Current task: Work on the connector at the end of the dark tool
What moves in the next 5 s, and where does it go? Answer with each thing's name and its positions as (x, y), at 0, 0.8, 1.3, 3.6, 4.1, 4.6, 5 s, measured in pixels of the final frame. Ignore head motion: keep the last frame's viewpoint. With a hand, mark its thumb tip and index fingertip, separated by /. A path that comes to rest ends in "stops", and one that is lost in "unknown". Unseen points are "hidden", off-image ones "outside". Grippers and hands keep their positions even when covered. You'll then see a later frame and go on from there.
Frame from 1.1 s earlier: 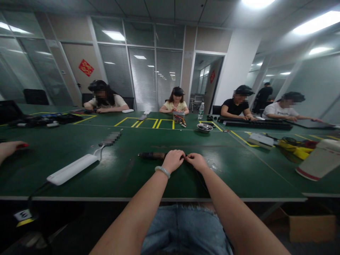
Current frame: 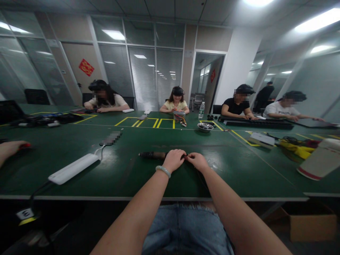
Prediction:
white wireless earbud: hidden hidden hidden hidden (114, 157) (96, 166) (94, 167)

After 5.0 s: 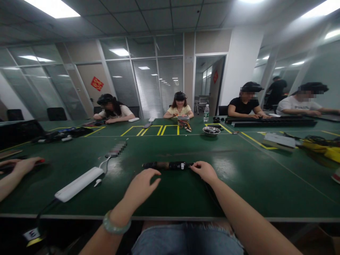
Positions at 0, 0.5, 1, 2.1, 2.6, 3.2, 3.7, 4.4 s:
left hand: (158, 179)/(159, 175) (195, 168)/(197, 163) (189, 166)/(191, 166) (187, 165)/(191, 164) (187, 167)/(191, 164) (186, 166)/(188, 165) stops

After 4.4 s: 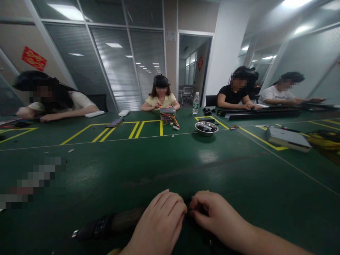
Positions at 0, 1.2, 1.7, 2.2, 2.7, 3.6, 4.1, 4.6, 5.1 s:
dark corded electric screwdriver: (134, 218) (132, 218) (132, 219) (131, 219) (132, 216) (147, 202) (146, 198) (143, 202) (142, 202)
left hand: (179, 214)/(186, 216) (178, 213)/(183, 210) (179, 216)/(185, 210) (178, 214)/(186, 208) (182, 213)/(185, 206) (190, 202)/(192, 193) (186, 201)/(188, 194) (183, 203)/(185, 199) (186, 200)/(186, 197)
right hand: (197, 214)/(193, 216) (193, 214)/(192, 216) (194, 213)/(193, 216) (192, 210)/(191, 212) (192, 207)/(190, 210) (195, 198)/(192, 197) stops

